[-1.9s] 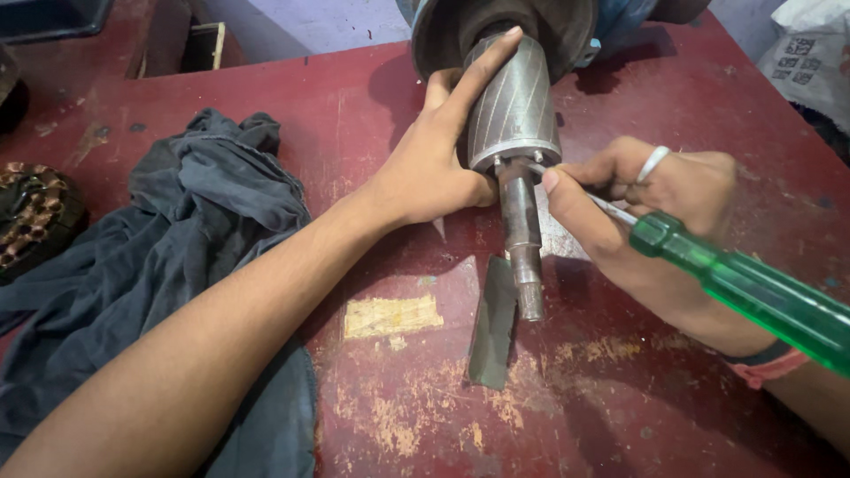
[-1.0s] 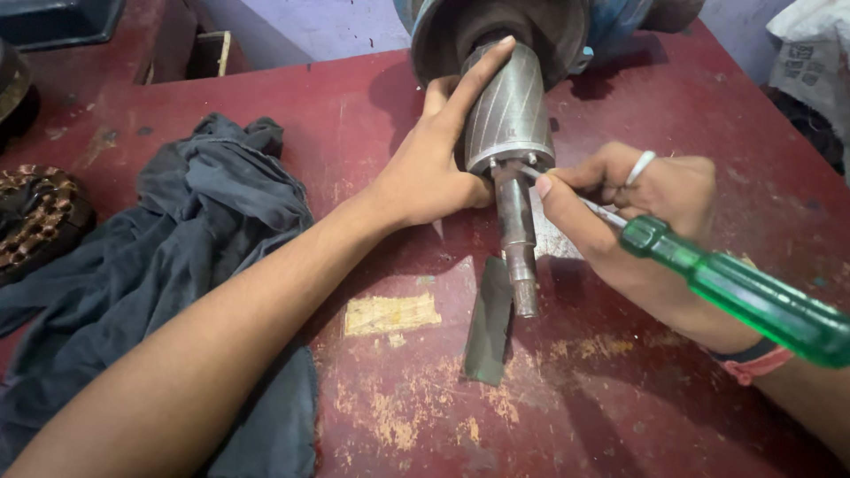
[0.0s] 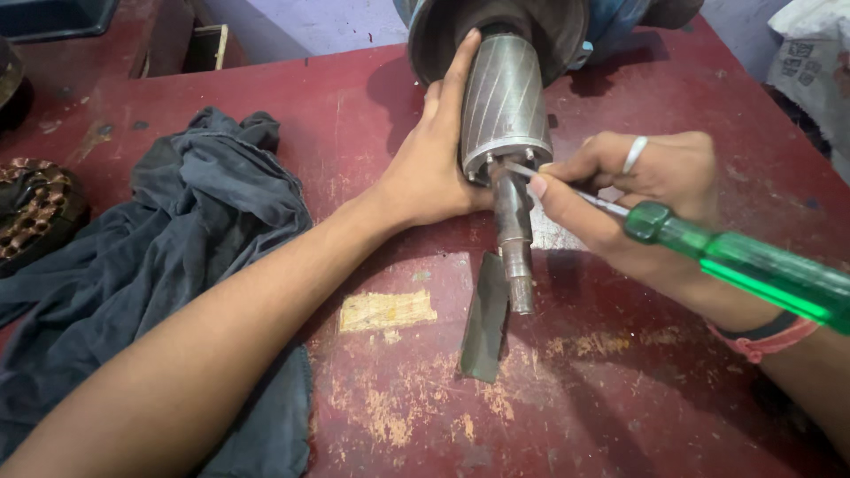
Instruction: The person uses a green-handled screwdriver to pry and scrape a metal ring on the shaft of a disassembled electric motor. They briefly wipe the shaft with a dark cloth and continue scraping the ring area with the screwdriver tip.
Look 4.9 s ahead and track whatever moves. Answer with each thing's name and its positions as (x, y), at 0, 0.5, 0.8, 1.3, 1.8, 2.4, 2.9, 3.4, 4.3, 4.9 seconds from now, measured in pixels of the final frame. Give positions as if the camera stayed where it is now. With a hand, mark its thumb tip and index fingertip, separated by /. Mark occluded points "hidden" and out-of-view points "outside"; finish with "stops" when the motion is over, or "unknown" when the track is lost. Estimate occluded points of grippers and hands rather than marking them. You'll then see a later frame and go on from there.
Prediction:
green-handled screwdriver: (683, 236) (686, 211) (699, 207) (697, 207) (694, 211) (697, 196) (704, 200) (686, 212) (687, 212) (696, 206)
left hand: (513, 201)/(467, 29) (492, 199)/(493, 28) (484, 201)/(503, 24) (488, 200)/(505, 27) (482, 202)/(506, 28) (474, 197)/(520, 37) (479, 191)/(518, 48) (487, 188)/(496, 56) (493, 189)/(494, 53) (492, 188)/(483, 38)
right hand: (545, 177)/(557, 176) (543, 167)/(546, 168) (546, 167)/(551, 171) (557, 169)/(565, 172) (553, 171)/(558, 174) (554, 162)/(558, 168) (548, 163)/(554, 171) (544, 169)/(550, 171) (548, 168)/(556, 175) (554, 165)/(558, 169)

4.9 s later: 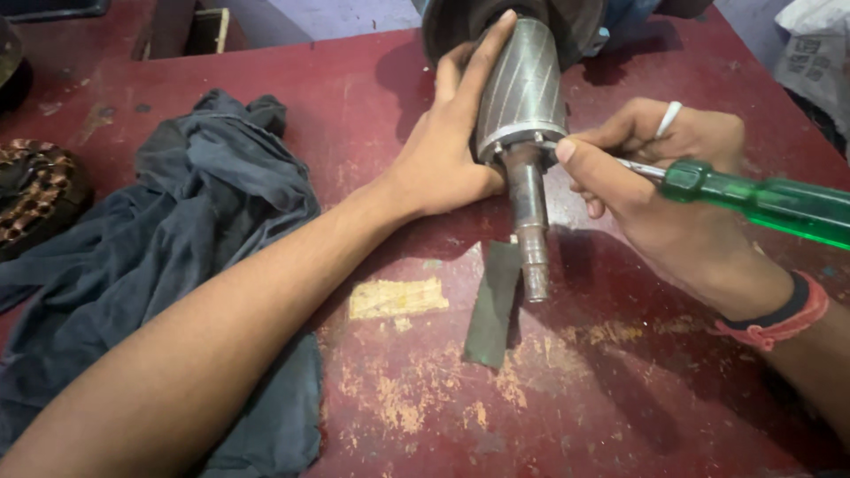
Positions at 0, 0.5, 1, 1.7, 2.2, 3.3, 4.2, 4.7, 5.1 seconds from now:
green-handled screwdriver: (721, 190) (742, 193) (730, 194) (742, 192) (728, 199) (704, 230) (704, 208) (726, 208) (723, 204)
left hand: (507, 176)/(503, 19) (504, 181)/(510, 19) (486, 179)/(529, 22) (499, 178)/(518, 35) (499, 175)/(521, 36) (509, 167)/(489, 21) (500, 168)/(534, 21) (497, 173)/(524, 40) (509, 166)/(504, 32)

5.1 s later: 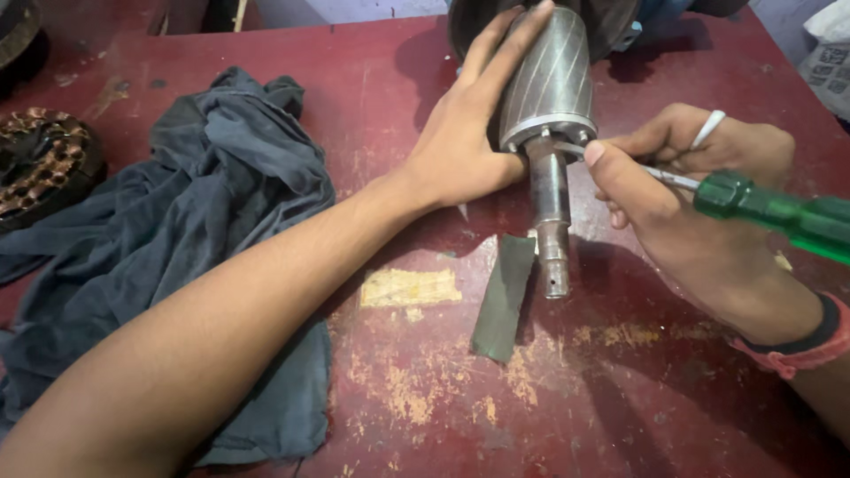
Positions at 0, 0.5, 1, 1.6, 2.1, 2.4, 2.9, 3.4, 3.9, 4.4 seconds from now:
green-handled screwdriver: (758, 207) (740, 193) (763, 207) (751, 189) (759, 184) (760, 175) (774, 170) (743, 174) (722, 187) (723, 181)
left hand: (529, 159)/(535, 17) (521, 164)/(529, 11) (519, 165)/(530, 11) (516, 162)/(562, 7) (522, 157)/(548, 13) (516, 153)/(524, 11) (522, 156)/(528, 12) (521, 155)/(529, 16) (522, 153)/(536, 13) (523, 155)/(539, 14)
right hand: (592, 137)/(598, 155) (595, 145)/(600, 156) (605, 135)/(608, 152) (592, 137)/(598, 150) (596, 135)/(600, 151) (602, 133)/(608, 146) (591, 119)/(598, 139) (582, 134)/(590, 150) (578, 142)/(589, 145) (575, 136)/(587, 142)

